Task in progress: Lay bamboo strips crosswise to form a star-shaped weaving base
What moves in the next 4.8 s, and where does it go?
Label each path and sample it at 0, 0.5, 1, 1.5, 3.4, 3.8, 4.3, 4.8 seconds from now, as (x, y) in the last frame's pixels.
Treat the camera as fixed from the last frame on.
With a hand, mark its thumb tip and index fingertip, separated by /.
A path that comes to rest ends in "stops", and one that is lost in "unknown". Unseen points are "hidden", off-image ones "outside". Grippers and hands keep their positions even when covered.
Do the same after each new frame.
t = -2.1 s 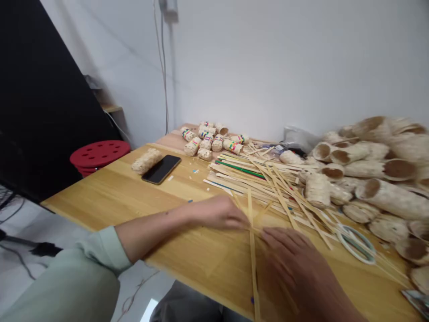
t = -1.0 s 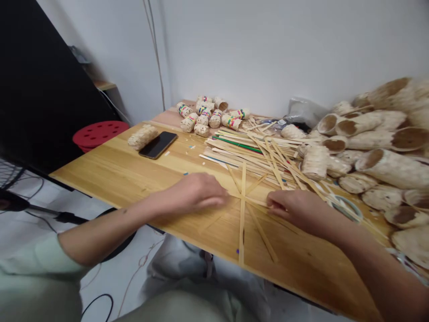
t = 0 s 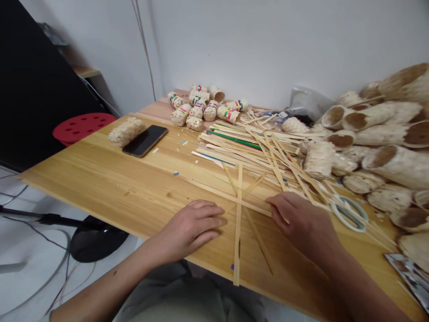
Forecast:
pale flat bamboo strip: (240, 202) (243, 203) (243, 202) (243, 200) (249, 200) (246, 201) (248, 202) (245, 196)
wide yellow bamboo strip: hidden (282, 181) (271, 184) (271, 183) (273, 199) (297, 172) (277, 177) (258, 181)
left hand: (217, 238)/(228, 227) (233, 205)/(232, 198) (228, 197)/(230, 198) (229, 195)/(230, 197) (238, 208)/(243, 204) (236, 207)/(243, 203) (234, 202)/(246, 198) (224, 176)/(239, 176)
right hand: (275, 206)/(270, 207) (294, 189)/(292, 183) (279, 195)/(270, 184) (282, 194)/(272, 183) (290, 199)/(281, 195) (309, 187)/(301, 180) (265, 215)/(264, 217) (275, 197)/(282, 212)

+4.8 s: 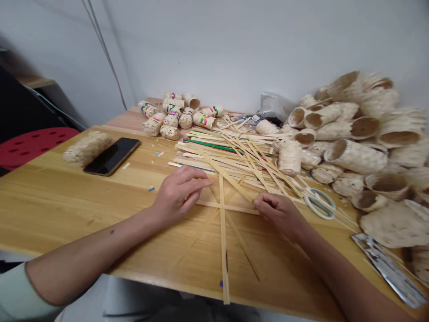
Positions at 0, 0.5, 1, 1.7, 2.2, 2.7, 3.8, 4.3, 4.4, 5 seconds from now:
pale flat bamboo strip: (223, 225) (223, 225) (223, 225) (223, 225) (223, 225) (224, 212) (217, 233) (216, 235) (216, 235) (218, 226)
pale flat bamboo strip: (225, 207) (225, 207) (225, 207) (225, 207) (225, 207) (227, 198) (209, 214) stops
thin tan bamboo strip: (231, 221) (231, 221) (231, 221) (231, 221) (231, 221) (231, 207) (225, 219) stops
yellowish bamboo strip: (212, 219) (212, 219) (212, 219) (212, 219) (212, 219) (215, 199) (198, 234) stops
wide yellow bamboo strip: (237, 185) (239, 177) (246, 185) (252, 167) (255, 157) (258, 159) (233, 136) (212, 304) outside (204, 312)
left hand: (200, 186)/(215, 185) (200, 184)/(212, 183) (200, 184)/(211, 183) (193, 174)/(196, 167) (197, 161)/(197, 158) (223, 205)/(226, 202) (218, 257)/(221, 225) unknown
right hand: (254, 200)/(262, 214) (255, 197)/(260, 210) (261, 195)/(256, 195) unknown

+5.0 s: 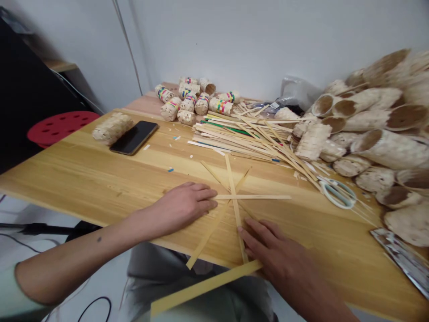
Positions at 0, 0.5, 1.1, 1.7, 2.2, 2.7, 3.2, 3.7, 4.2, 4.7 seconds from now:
yellowish bamboo strip: (222, 211) (222, 211) (222, 211) (222, 211) (223, 211) (225, 209) (227, 207) (228, 203) stops
wide yellow bamboo strip: (221, 280) (260, 201) (283, 159) (262, 163) (256, 169) (253, 185) (253, 188) (281, 178) (269, 277) (268, 269)
left hand: (209, 211)/(217, 209) (208, 200)/(220, 196) (203, 153)/(202, 151) (210, 163)/(214, 162) (185, 287)/(209, 254) (192, 267)/(213, 247) (203, 264)/(219, 243) (199, 234)/(218, 211) (205, 205)/(215, 199) (202, 205)/(205, 205)
right hand: (256, 249)/(239, 231) (290, 202)/(271, 188) (302, 174)/(295, 172) (271, 169)/(261, 162) (278, 175)/(264, 166) (282, 186)/(260, 181) (283, 188)/(258, 184) (301, 187)/(276, 176) (301, 249)/(268, 239) (301, 243)/(270, 232)

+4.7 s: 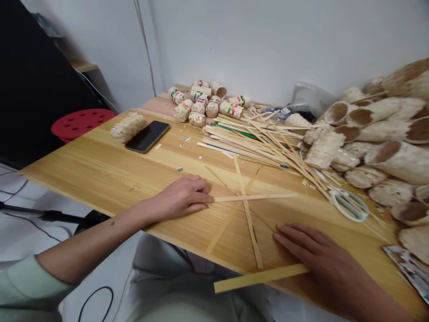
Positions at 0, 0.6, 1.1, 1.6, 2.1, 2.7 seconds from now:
pale flat bamboo strip: (246, 206) (246, 206) (246, 206) (243, 202) (236, 201) (238, 203)
thin tan bamboo strip: (247, 207) (245, 205) (244, 201) (241, 200) (237, 196) (243, 202)
wide yellow bamboo strip: (271, 275) (274, 258) (240, 222) (231, 247) (227, 245) (280, 183)
left hand: (209, 206)/(212, 206) (210, 205)/(216, 203) (220, 173)/(226, 172) (218, 177)/(223, 179) (218, 180)/(223, 181) (221, 175)/(227, 174)
right hand: (307, 252)/(274, 238) (311, 239)/(278, 223) (275, 209)/(254, 203) (254, 222)/(239, 217) (249, 216)/(234, 216) (285, 179)/(283, 174)

